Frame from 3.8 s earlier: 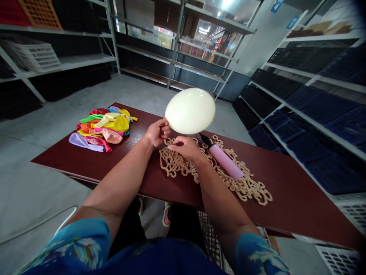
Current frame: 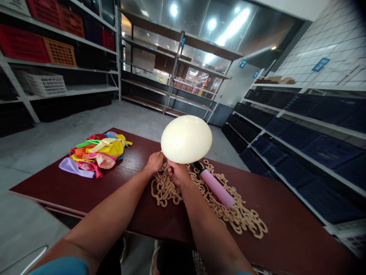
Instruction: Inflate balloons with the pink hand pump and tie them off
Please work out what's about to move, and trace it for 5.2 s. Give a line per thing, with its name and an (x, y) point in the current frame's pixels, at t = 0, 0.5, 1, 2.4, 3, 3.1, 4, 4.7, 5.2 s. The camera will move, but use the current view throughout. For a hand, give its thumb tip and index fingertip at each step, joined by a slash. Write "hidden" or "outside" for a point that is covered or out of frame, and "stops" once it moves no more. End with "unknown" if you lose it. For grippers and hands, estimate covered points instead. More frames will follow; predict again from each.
cream balloon: (186, 139) (178, 141) (174, 139) (172, 138) (172, 136) (170, 136) (180, 130) (197, 133) (185, 140)
beige curved plastic clip: hidden (170, 157) (170, 158) (172, 159) (174, 162) (176, 161) (175, 156) (191, 143) hidden
left hand: (166, 154)/(164, 159) (166, 153)/(168, 159) (170, 157)/(171, 162) (172, 156)/(173, 161) (176, 158)/(172, 164) (177, 160)/(173, 166) (174, 162)/(171, 168) (163, 154)/(162, 153) (141, 147)/(139, 145)
right hand: (167, 160)/(169, 160) (172, 159)/(168, 158) (171, 159)/(172, 160) (173, 157)/(173, 156) (178, 155)/(177, 158) unknown

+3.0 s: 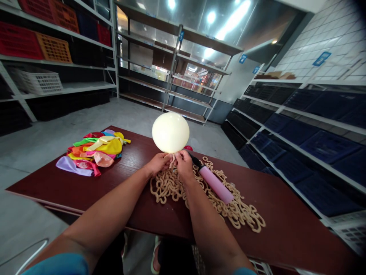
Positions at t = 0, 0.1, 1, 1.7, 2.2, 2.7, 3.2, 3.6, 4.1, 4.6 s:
cream balloon: (170, 133) (169, 134) (179, 128) (195, 130) (184, 137) (173, 143) stops
yellow balloon: hidden hidden hidden hidden hidden hidden (174, 157) (174, 152) (160, 150) (153, 148)
pink hand pump: (214, 182) (214, 182) (214, 182) (214, 182) (214, 182) (214, 182) (214, 182) (214, 182) (214, 182) (208, 176)
beige curved plastic clip: (173, 159) (174, 158) (174, 153) (190, 140) hidden hidden hidden hidden hidden hidden
left hand: (174, 155)/(171, 161) (175, 157)/(172, 163) (173, 159)/(170, 165) (162, 152)/(161, 150) (139, 145)/(138, 143) (139, 142)/(141, 139) (174, 153)/(178, 151) (166, 147)/(180, 160) (163, 147)/(167, 147) (162, 148)/(160, 144)

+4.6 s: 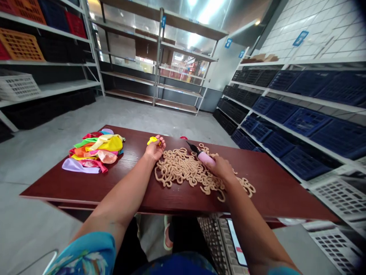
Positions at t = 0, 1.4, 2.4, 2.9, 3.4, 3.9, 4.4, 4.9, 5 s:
yellow balloon: (152, 141) (147, 140) (137, 142) (133, 126) (128, 105) (121, 75) (144, 102) (113, 72) (105, 61)
pink hand pump: (206, 159) (178, 151) (172, 148) (177, 141) (178, 142) (182, 141) stops
left hand: (161, 140)/(159, 136) (157, 136)/(155, 135) (143, 131)/(146, 139) unknown
right hand: (206, 162)/(211, 159) (181, 158)/(183, 147) (176, 157)/(182, 142) (183, 151)/(186, 143) stops

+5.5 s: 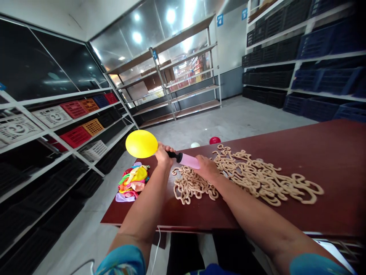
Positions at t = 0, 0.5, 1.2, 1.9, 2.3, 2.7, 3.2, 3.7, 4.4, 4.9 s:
yellow balloon: (142, 144) (99, 133) (135, 141) (137, 136) (120, 137) (107, 131) (135, 139) (103, 130) (106, 137) (123, 139)
left hand: (160, 140)/(162, 149) (128, 131)/(130, 140) (156, 138)/(158, 147) (157, 134)/(161, 144) (146, 133)/(147, 143) (136, 129)/(138, 137) (158, 137)/(161, 147) (135, 129)/(136, 138) (139, 135)/(139, 142) (151, 138)/(153, 145)

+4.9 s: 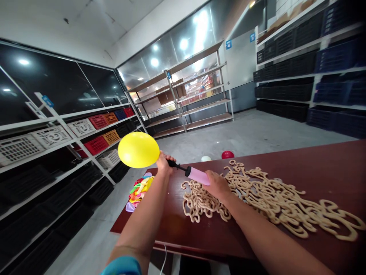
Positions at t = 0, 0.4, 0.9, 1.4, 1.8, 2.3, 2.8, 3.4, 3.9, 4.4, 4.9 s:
yellow balloon: (138, 150) (140, 153) (133, 150) (134, 153) (120, 150) (144, 156) (123, 149) (137, 155) (131, 154) (138, 152) (129, 154)
left hand: (163, 150)/(165, 157) (165, 152)/(165, 159) (158, 149)/(160, 156) (159, 151)/(160, 158) (149, 148)/(149, 154) (170, 156)/(170, 162) (151, 148)/(151, 155) (164, 156)/(163, 161) (157, 154)/(157, 158) (165, 156)/(164, 160) (156, 153)/(157, 158)

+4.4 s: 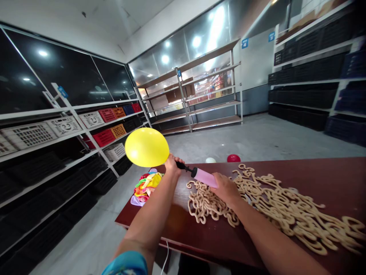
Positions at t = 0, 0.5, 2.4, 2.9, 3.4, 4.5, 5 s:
yellow balloon: (147, 147) (139, 149) (159, 151) (204, 157) (220, 155) (165, 153) (184, 152)
pink hand pump: (203, 176) (205, 177) (247, 188) (250, 195) stops
beige curved plastic clip: hidden hidden hidden hidden hidden (190, 186) (193, 177)
left hand: (173, 153)/(172, 157) (164, 150)/(165, 155) (181, 166)/(182, 169) (205, 182)/(206, 178) (213, 188)/(215, 183) (174, 166)/(177, 169) (187, 167)/(189, 170)
right hand: (214, 185)/(213, 177) (214, 185)/(213, 179) (223, 183)/(222, 177) (202, 187)/(201, 177) unknown

